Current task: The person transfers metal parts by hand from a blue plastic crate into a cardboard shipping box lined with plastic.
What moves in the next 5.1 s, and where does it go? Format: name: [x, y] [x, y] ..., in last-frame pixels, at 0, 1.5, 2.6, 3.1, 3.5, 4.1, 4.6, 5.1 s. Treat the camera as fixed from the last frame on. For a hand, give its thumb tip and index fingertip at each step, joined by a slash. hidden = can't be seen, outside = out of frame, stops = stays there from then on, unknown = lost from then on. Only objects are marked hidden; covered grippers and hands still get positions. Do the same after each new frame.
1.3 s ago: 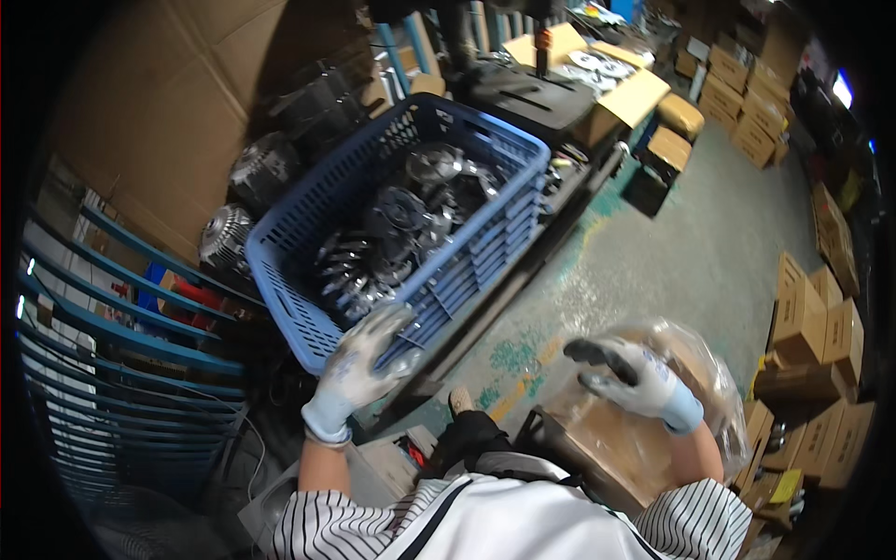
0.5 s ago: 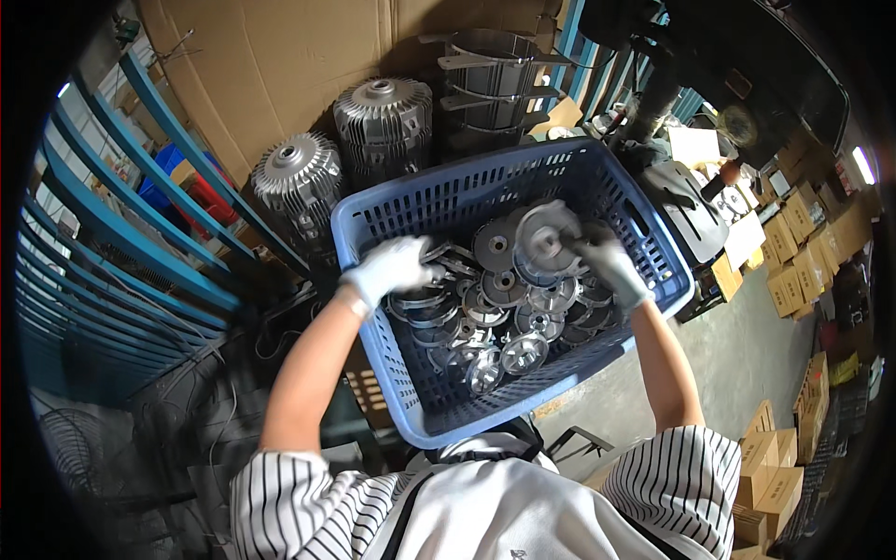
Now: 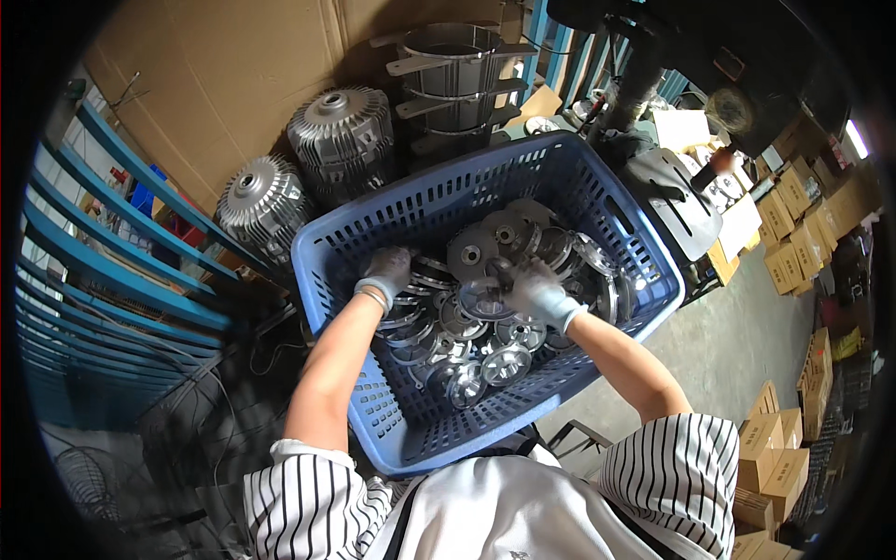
round metal end cover: [403, 274] [587, 512] [656, 531] [593, 508] [617, 513] [589, 494] [595, 502] [595, 500]
round metal end cover: [484, 298] [674, 486] [637, 548] [608, 528] [606, 528] [608, 531] [612, 532] [605, 534]
round metal end cover: [512, 249] [691, 497] [646, 548] [622, 526] [622, 524] [624, 528] [622, 528] [616, 536]
round metal end cover: [549, 252] [710, 521] [660, 547] [631, 530] [631, 527] [633, 533] [633, 533] [628, 540]
left hand: [402, 266]/[412, 255] [543, 521]/[574, 471] [640, 520]/[654, 515] [586, 495]/[592, 491] [616, 494]/[626, 496] [580, 490]/[596, 476] [592, 505]/[602, 492] [608, 522]/[608, 526]
right hand: [496, 292]/[503, 273] [688, 494]/[712, 495] [638, 555]/[648, 548] [604, 536]/[619, 525] [602, 540]/[608, 533] [604, 541]/[618, 529] [607, 538]/[620, 524] [601, 547]/[610, 536]

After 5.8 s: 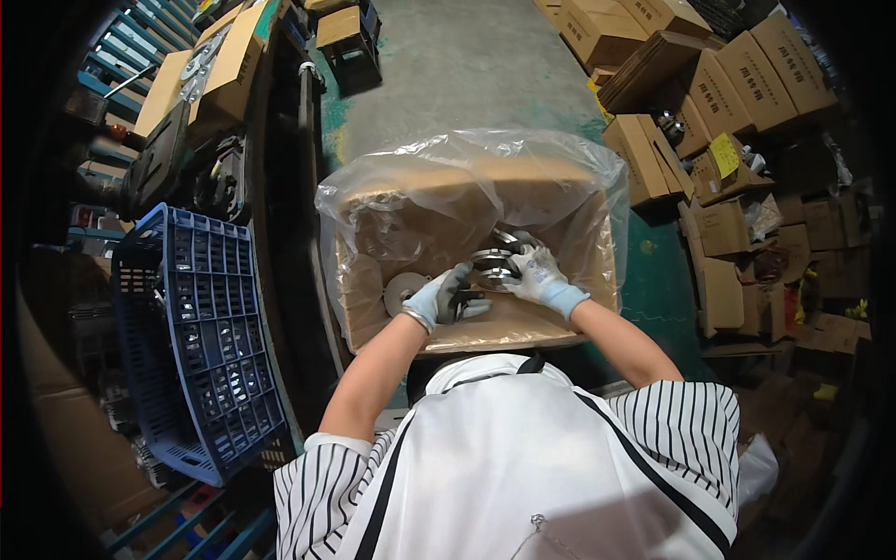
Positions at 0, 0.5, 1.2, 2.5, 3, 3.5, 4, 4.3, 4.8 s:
round metal end cover: [497, 263] [526, 255] [512, 290] [513, 293] [522, 290] stops
round metal end cover: [514, 244] [547, 240] [532, 238] stops
left hand: [472, 267]/[481, 279] [459, 276]/[467, 265] [462, 278]/[464, 267] [480, 325]/[485, 274] [490, 321]/[480, 277] [492, 319]/[479, 272] [491, 318]/[480, 271] [490, 321]/[479, 274] [512, 310]/[482, 266]
right hand: [507, 285]/[500, 258] [537, 272]/[528, 251] [507, 310]/[504, 263] [492, 322]/[501, 270] [505, 322]/[509, 262] [499, 317]/[519, 260] [514, 319]/[514, 259] [520, 313]/[515, 254] [507, 257]/[523, 231]

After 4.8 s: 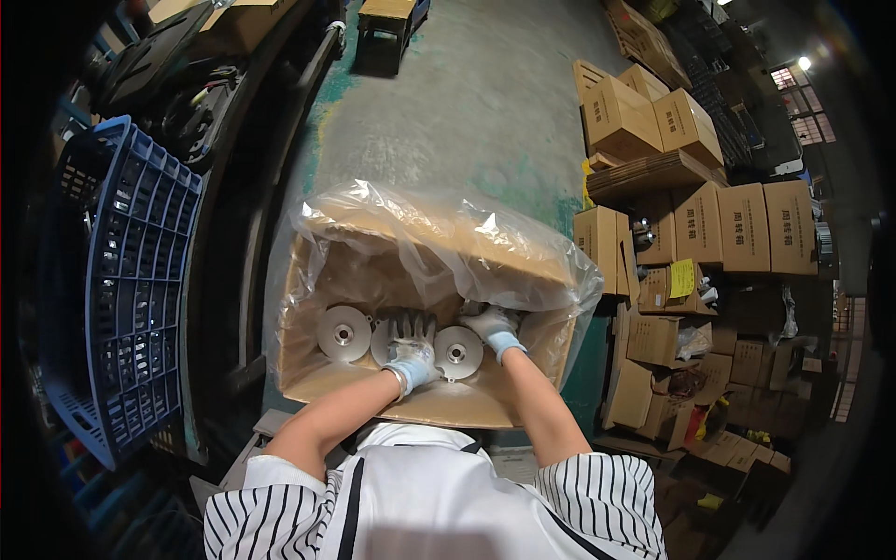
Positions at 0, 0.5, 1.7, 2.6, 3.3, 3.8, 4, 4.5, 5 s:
round metal end cover: [483, 314] [468, 344] [509, 340] [491, 352] [488, 355] [490, 354] [494, 355] [487, 359] [490, 350]
left hand: [444, 373]/[429, 318] [448, 316]/[452, 310] [463, 342]/[457, 314] [455, 335]/[462, 327] [443, 332]/[449, 322] [444, 334]/[449, 322] [441, 331]/[446, 322] [441, 335]/[447, 321] [420, 377]/[422, 330]
right hand: [457, 320]/[480, 297] [502, 327]/[476, 319] [504, 335]/[511, 318] [466, 383]/[490, 320] [462, 379]/[494, 325] [464, 370]/[501, 328] [463, 370]/[499, 327] [461, 372]/[497, 328] [423, 377]/[453, 318]

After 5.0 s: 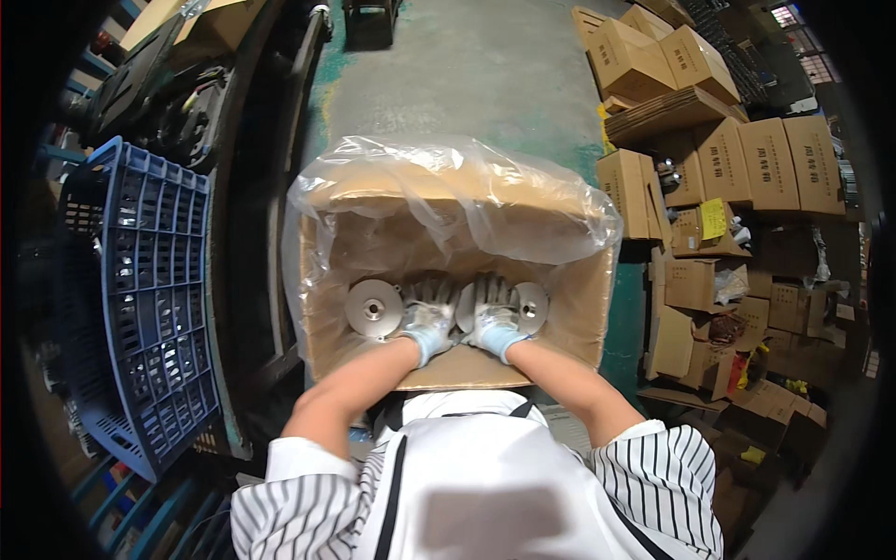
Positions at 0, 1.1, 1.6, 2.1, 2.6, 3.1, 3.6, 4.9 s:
left hand: [455, 342]/[452, 293] [444, 342]/[449, 283] [455, 336]/[475, 282] [453, 333]/[476, 279] unknown
right hand: [459, 341]/[482, 277] [467, 345]/[474, 277] [507, 338]/[525, 272] [520, 336]/[519, 276] [510, 334]/[525, 272] [497, 307]/[506, 261] [497, 263]/[510, 228] [618, 331]/[636, 305]

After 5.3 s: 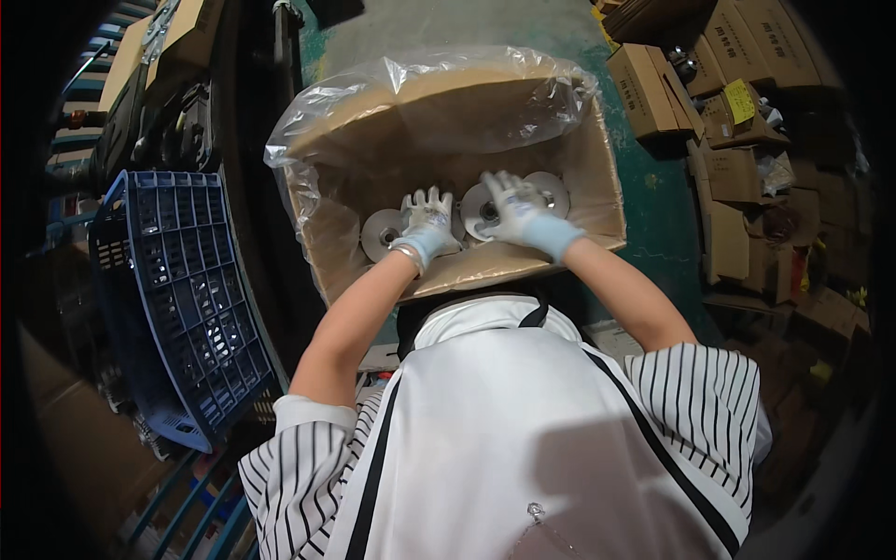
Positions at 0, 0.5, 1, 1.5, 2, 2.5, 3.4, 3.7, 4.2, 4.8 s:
round metal end cover: hidden hidden hidden hidden hidden hidden hidden hidden [132, 351] [179, 292]
clear plastic liner: [445, 171] [445, 171] [445, 171] [445, 171] [445, 171] [448, 167] [406, 148] stops
left hand: [464, 249]/[451, 190] [468, 250]/[449, 196] [473, 251]/[447, 200] [468, 252]/[447, 197] [463, 245]/[440, 186] [413, 170]/[384, 151] [246, 328]/[234, 306] [189, 397]/[167, 388] [146, 364]/[138, 351] [178, 290]/[167, 288]
right hand: [482, 225]/[491, 169] [483, 251]/[494, 210] [482, 255]/[488, 200] [493, 216]/[512, 154] [531, 220]/[537, 166] [514, 163]/[517, 144] [441, 191]/[449, 149] [339, 256]/[319, 209] [117, 262]/[115, 269] [126, 221]/[136, 214]

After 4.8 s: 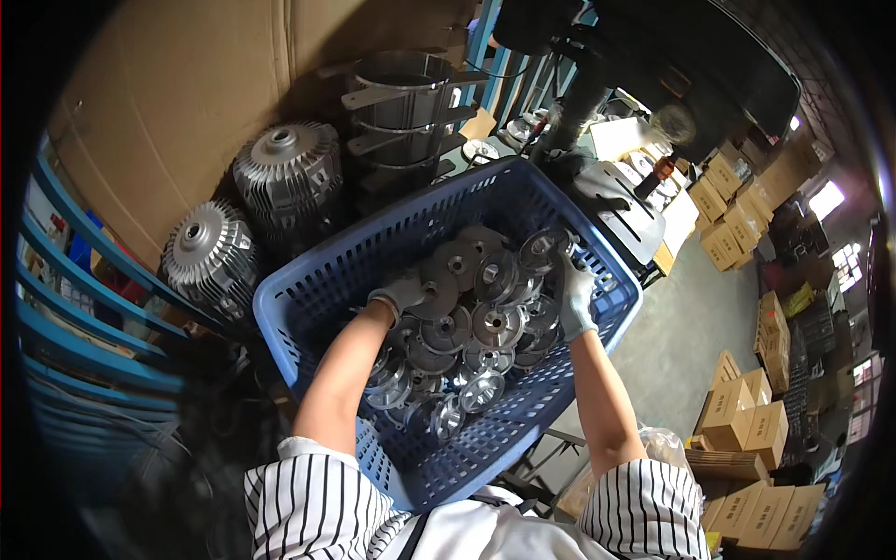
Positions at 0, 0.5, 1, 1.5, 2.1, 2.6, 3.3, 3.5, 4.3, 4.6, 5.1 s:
round metal end cover: [430, 290] [440, 296] [448, 323] [428, 302] [540, 364] [650, 529] [594, 467] [599, 470] [592, 461] [637, 481] [637, 481]
bunch of metal end covers: [546, 252] [500, 281] [508, 281] [496, 283] [647, 346] [685, 535] [645, 546] [646, 544] [642, 544] [643, 542] [646, 538]
left hand: [439, 294]/[424, 263] [469, 302]/[449, 259] [462, 294]/[439, 252] [431, 287]/[436, 270] [512, 351]/[532, 310] [646, 509]/[641, 503] [588, 470]/[589, 446] [577, 492]/[597, 464] [573, 478]/[590, 446] [651, 522]/[645, 503] [651, 516]/[653, 519]
right hand: [565, 253]/[563, 261] [511, 267]/[517, 265] [487, 288]/[515, 273] [500, 271]/[512, 271] [677, 349]/[673, 321] [690, 523]/[700, 513] [660, 545]/[658, 539] [661, 544]/[659, 538] [658, 544]/[657, 537] [657, 540]/[656, 532] [661, 528]/[653, 522]

